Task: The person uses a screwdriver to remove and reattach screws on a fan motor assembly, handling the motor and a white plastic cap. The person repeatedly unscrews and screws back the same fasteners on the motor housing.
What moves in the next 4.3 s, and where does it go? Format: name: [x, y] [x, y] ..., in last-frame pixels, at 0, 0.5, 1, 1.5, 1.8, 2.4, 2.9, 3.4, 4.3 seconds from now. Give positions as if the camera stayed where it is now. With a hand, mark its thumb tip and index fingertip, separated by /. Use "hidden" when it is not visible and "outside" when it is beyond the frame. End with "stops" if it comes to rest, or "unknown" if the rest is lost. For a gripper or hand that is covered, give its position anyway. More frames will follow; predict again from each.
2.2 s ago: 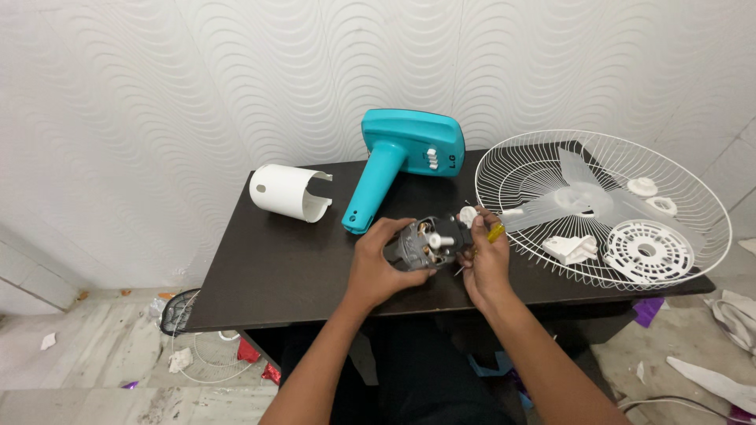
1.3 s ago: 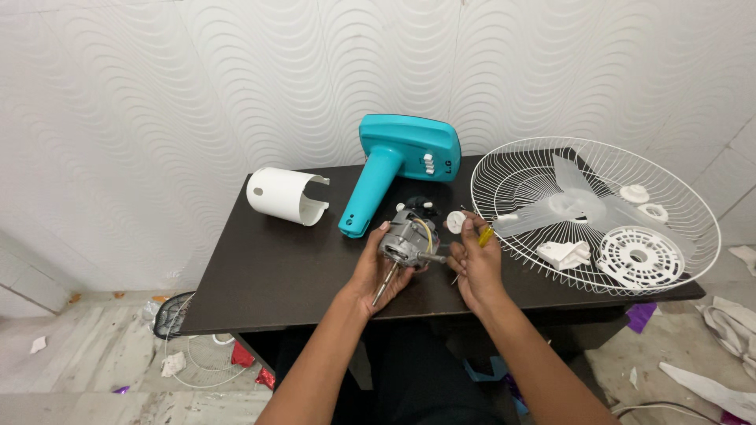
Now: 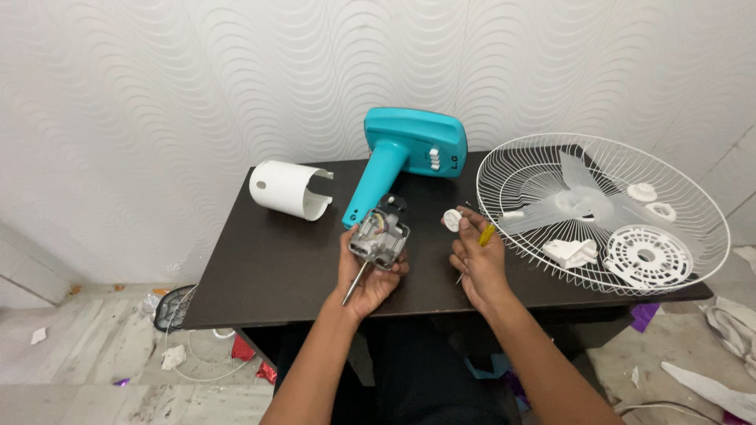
grey metal fan motor: [380, 235] [329, 233] [367, 236] [357, 253] [357, 251] [356, 249] [389, 246] [393, 236] [393, 237]
yellow-handled screwdriver: [483, 240] [464, 223] [432, 227] [405, 209] [387, 203] [389, 212] [461, 248] [446, 245] [439, 238]
round white plastic cap: [452, 220] [432, 218] [421, 224] hidden hidden hidden [432, 231] stops
left hand: [354, 222]/[399, 238] [323, 223]/[313, 226] [378, 257]/[356, 217] [360, 281]/[349, 241] [358, 282]/[349, 242] [357, 279]/[352, 240] [391, 270]/[385, 228] [402, 256]/[381, 214] [402, 259]/[383, 217]
right hand: [462, 219]/[457, 212] [435, 221]/[437, 210] [422, 234]/[423, 218] [410, 214]/[402, 202] [395, 207]/[391, 201] [387, 215]/[387, 209] [441, 248]/[444, 243] [430, 247]/[428, 240] [417, 238]/[420, 235]

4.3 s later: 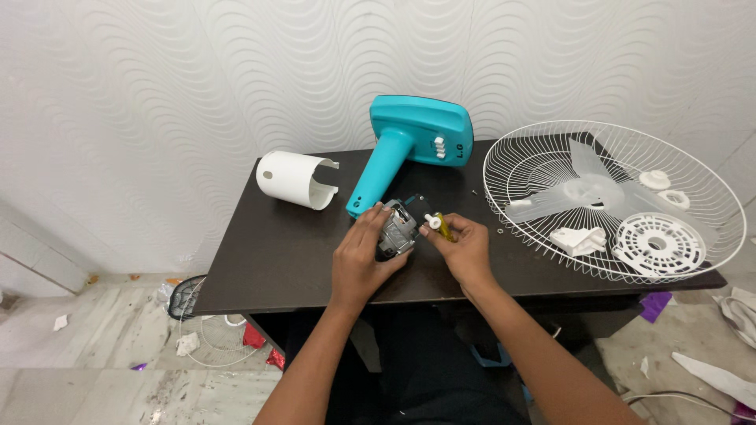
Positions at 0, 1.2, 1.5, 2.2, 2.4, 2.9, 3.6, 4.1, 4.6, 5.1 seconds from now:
yellow-handled screwdriver: [445, 229] [445, 216] [465, 221] [464, 253] [462, 251] [452, 252] [442, 242] [446, 247] stops
right hand: [422, 229]/[426, 227] [422, 228]/[429, 229] [458, 211]/[448, 216] [457, 255]/[457, 243] [452, 252]/[453, 240] [453, 256]/[459, 247] [448, 248]/[466, 260] [444, 257]/[460, 244] [444, 256]/[458, 250] [445, 258]/[455, 254]

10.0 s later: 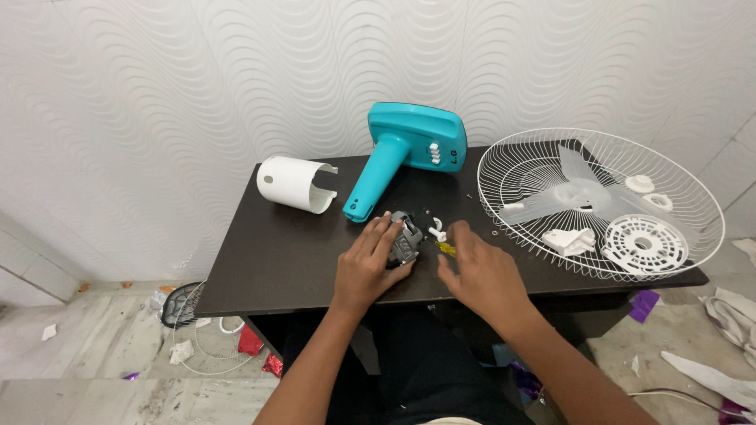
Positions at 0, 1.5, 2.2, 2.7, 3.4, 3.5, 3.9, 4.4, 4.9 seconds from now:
right hand: [441, 258]/[457, 246] [441, 257]/[462, 261] [440, 257]/[462, 261] [445, 264]/[456, 244] [442, 261]/[456, 245] [447, 260]/[454, 251] stops

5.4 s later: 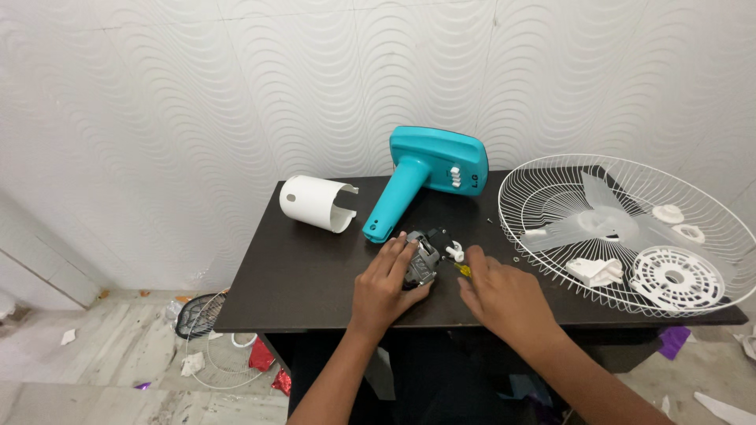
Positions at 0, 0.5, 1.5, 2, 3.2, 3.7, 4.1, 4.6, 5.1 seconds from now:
grey metal fan motor: [422, 257] [418, 258] [419, 258] [419, 258] [403, 249] [399, 245] [399, 248] [397, 247] [404, 258]
yellow-handled screwdriver: [463, 269] [460, 266] [458, 267] [463, 267] [462, 255] [462, 251] [484, 241] [487, 239] [491, 239]
left hand: [428, 280]/[414, 242] [426, 279]/[412, 242] [426, 282]/[412, 242] [427, 281]/[410, 242] [419, 265]/[383, 226] [415, 262]/[378, 226] [406, 257]/[378, 229] [403, 258]/[375, 230] [398, 256]/[390, 236]
right hand: [461, 282]/[476, 267] [469, 279]/[476, 265] [458, 272]/[481, 280] [463, 267]/[491, 281] [450, 261]/[458, 247] [451, 256]/[461, 246] [457, 250]/[467, 243] [460, 250]/[468, 243] [462, 244]/[470, 238]

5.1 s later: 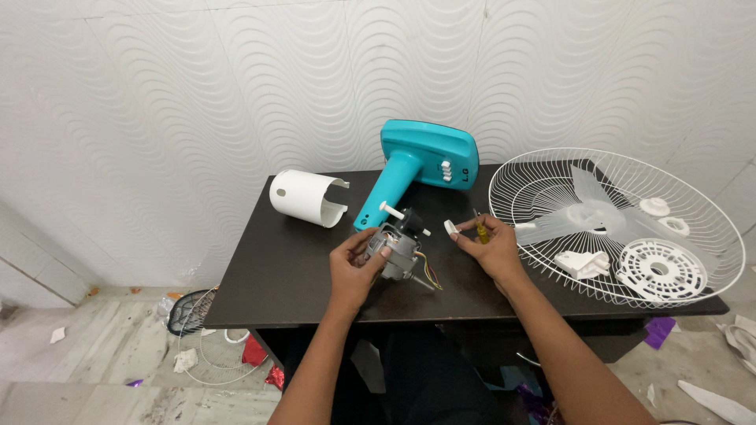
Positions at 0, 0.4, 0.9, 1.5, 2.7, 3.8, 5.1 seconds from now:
grey metal fan motor: [395, 250] [376, 250] [370, 246] [395, 246] [397, 241] stops
yellow-handled screwdriver: [482, 230] [480, 230] [479, 232] [488, 218] [470, 247] [464, 255] [460, 246]
round white plastic cap: [450, 227] [448, 229] [447, 230] [447, 215] [457, 249] [458, 249] [450, 256]
left hand: [389, 248]/[380, 229] [350, 235]/[375, 239] [343, 229]/[388, 234] [368, 221]/[415, 238] [370, 226]/[417, 236] stops
right hand: [453, 236]/[461, 230] [451, 238]/[459, 232] [449, 241]/[457, 234] [459, 221]/[463, 220] [464, 258]/[469, 249] [480, 251]/[467, 247] [445, 255]/[455, 249]

